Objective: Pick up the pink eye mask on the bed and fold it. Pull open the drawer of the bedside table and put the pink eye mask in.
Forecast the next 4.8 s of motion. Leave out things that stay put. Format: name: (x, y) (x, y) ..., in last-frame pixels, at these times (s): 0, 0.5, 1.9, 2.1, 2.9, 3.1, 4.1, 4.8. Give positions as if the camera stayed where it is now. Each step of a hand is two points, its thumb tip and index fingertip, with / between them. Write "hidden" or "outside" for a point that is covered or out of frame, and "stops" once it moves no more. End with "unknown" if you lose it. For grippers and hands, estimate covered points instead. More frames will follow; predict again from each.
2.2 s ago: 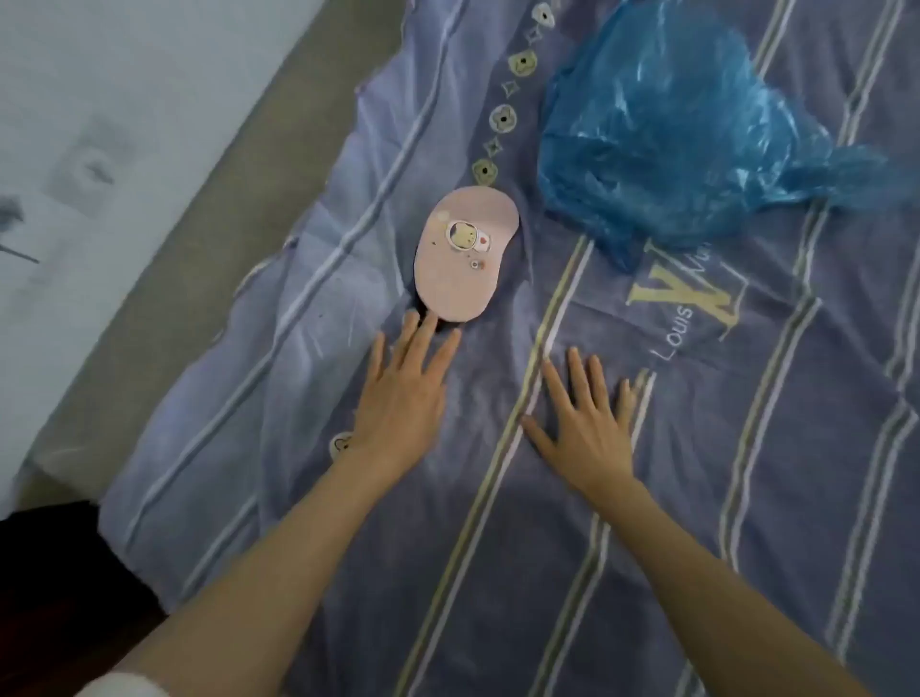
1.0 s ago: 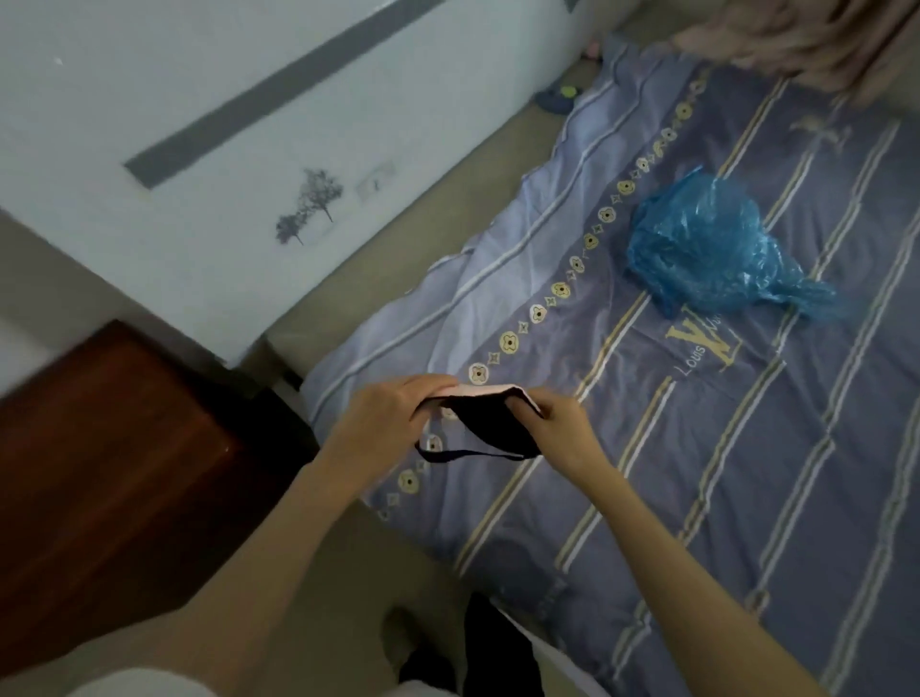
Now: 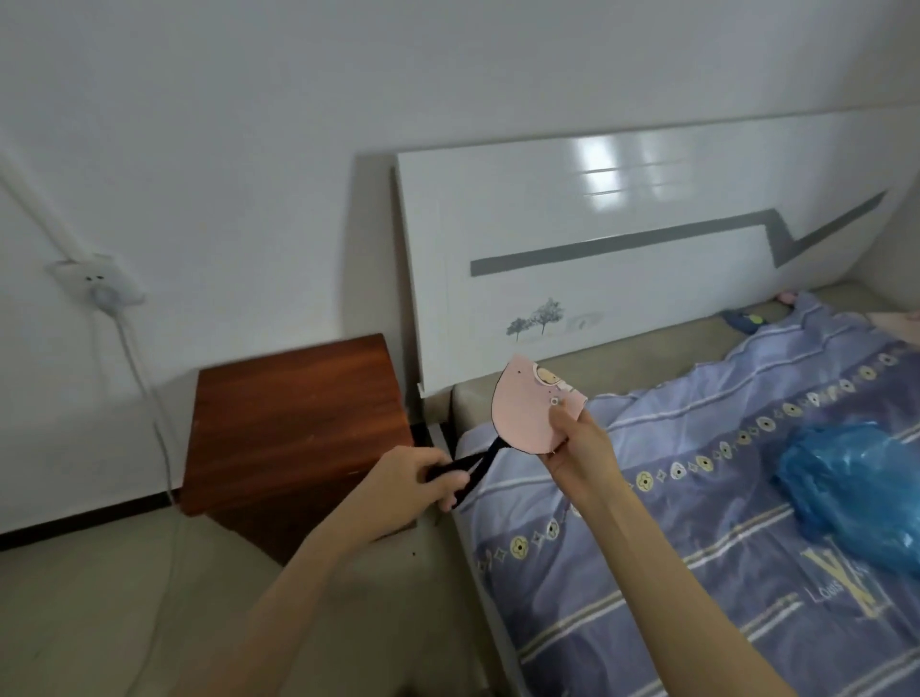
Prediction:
pink eye mask: (533, 407) (505, 397) (376, 520) (383, 526) (391, 514) (399, 548) (272, 522) (280, 519)
wooden bedside table drawer: (305, 517) (305, 517) (305, 517) (305, 517) (312, 494) (315, 518) (320, 523) (330, 520)
left hand: (463, 466)/(462, 488) (429, 397)/(442, 365) (340, 508)/(347, 503) (282, 532)/(267, 521) (244, 533)/(212, 515) (240, 550)/(216, 552) (243, 562)/(216, 565) (245, 544)/(240, 509)
right hand: (547, 409)/(541, 381) (523, 406)/(517, 381) (388, 499)/(386, 504) (389, 504)/(400, 493) (391, 494)/(403, 466) (400, 525)/(413, 502) (280, 516)/(286, 511) (304, 528)/(325, 498)

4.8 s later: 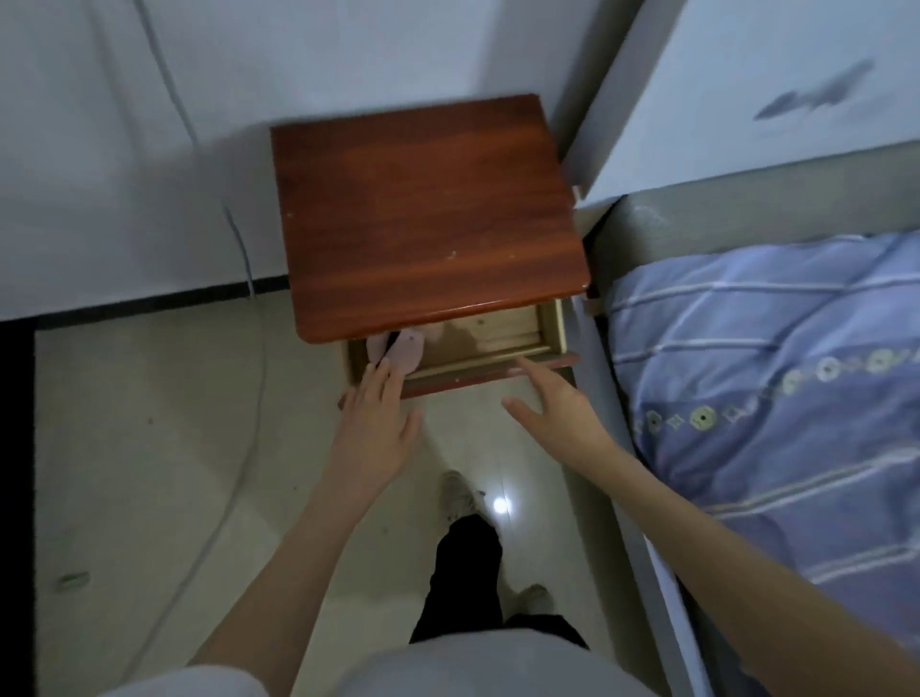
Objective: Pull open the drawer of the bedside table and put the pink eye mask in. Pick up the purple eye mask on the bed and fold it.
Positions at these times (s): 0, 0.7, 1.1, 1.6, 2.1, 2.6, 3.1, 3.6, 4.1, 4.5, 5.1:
left hand: (416, 406)/(399, 359) outside outside outside outside outside outside unknown
right hand: (503, 399)/(514, 356) outside outside unknown

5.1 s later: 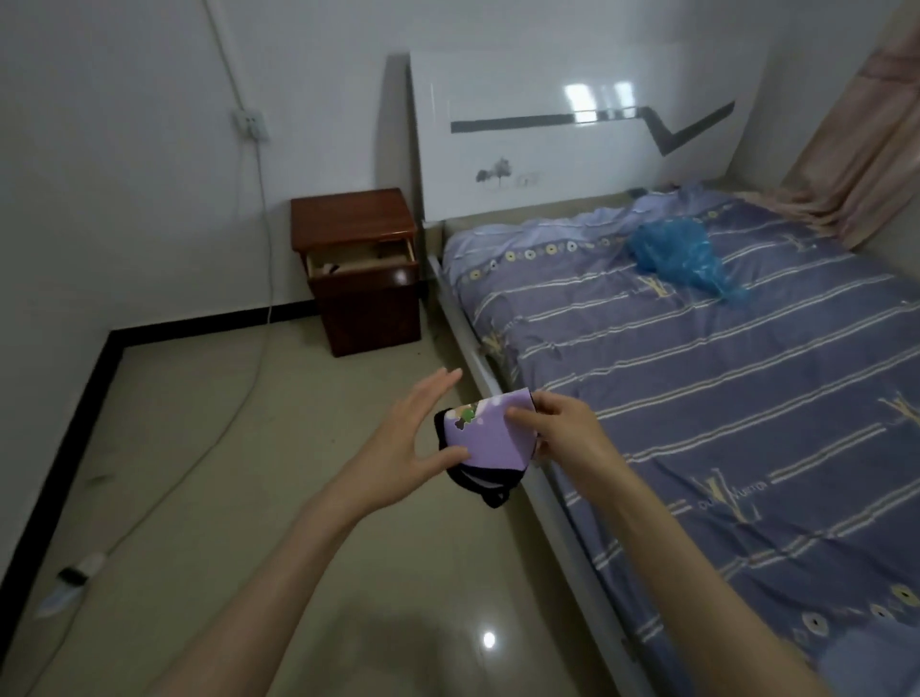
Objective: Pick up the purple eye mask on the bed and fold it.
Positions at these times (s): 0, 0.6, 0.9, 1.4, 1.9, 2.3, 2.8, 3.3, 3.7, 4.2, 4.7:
purple eye mask: (489, 434) (406, 290) (398, 243) (422, 215) (416, 197) (444, 182) (427, 185) (423, 186) (442, 205) (401, 218) (357, 188)
left hand: (468, 449)/(467, 377) (378, 265)/(380, 263) (375, 232)/(374, 218) (408, 199)/(400, 188) (399, 207)/(380, 202) (352, 237)/(360, 217) (405, 218)/(403, 207) (395, 219)/(400, 227) (346, 207)/(358, 194) (387, 203)/(387, 191) (340, 171)/(348, 169)
right hand: (507, 410)/(501, 407) (414, 282)/(422, 270) (408, 217)/(402, 222) (434, 203)/(430, 202) (427, 194)/(425, 188) (455, 192)/(455, 187) (441, 184)/(438, 181) (437, 193)/(435, 187) (456, 212)/(456, 210) (408, 215)/(405, 208) (363, 184)/(361, 189)

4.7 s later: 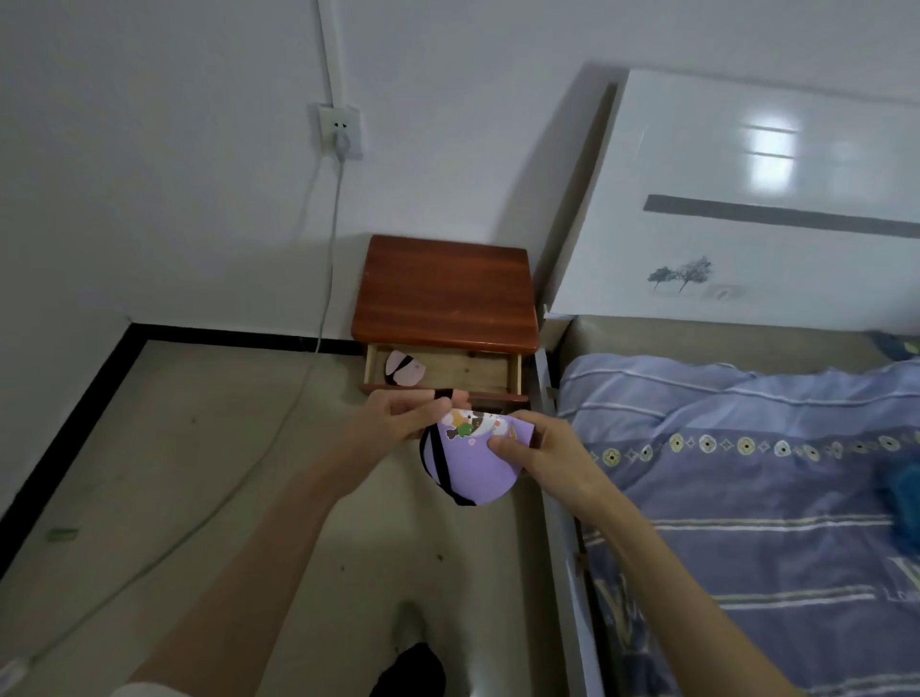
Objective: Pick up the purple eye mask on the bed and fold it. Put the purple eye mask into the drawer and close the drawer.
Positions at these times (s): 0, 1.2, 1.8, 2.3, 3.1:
purple eye mask: (474, 456) (479, 372) (466, 372) (465, 367) hidden
wooden bedside table drawer: (444, 378) (444, 378) (444, 378) (442, 381) (446, 353)
left hand: (448, 402)/(468, 401) (441, 376)/(431, 361) (415, 401)/(423, 387) (417, 396)/(414, 386) (423, 350)/(423, 320)
right hand: (490, 433)/(483, 431) (493, 376)/(492, 376) (485, 376)/(483, 380) (481, 400)/(483, 390) (484, 355)/(479, 329)

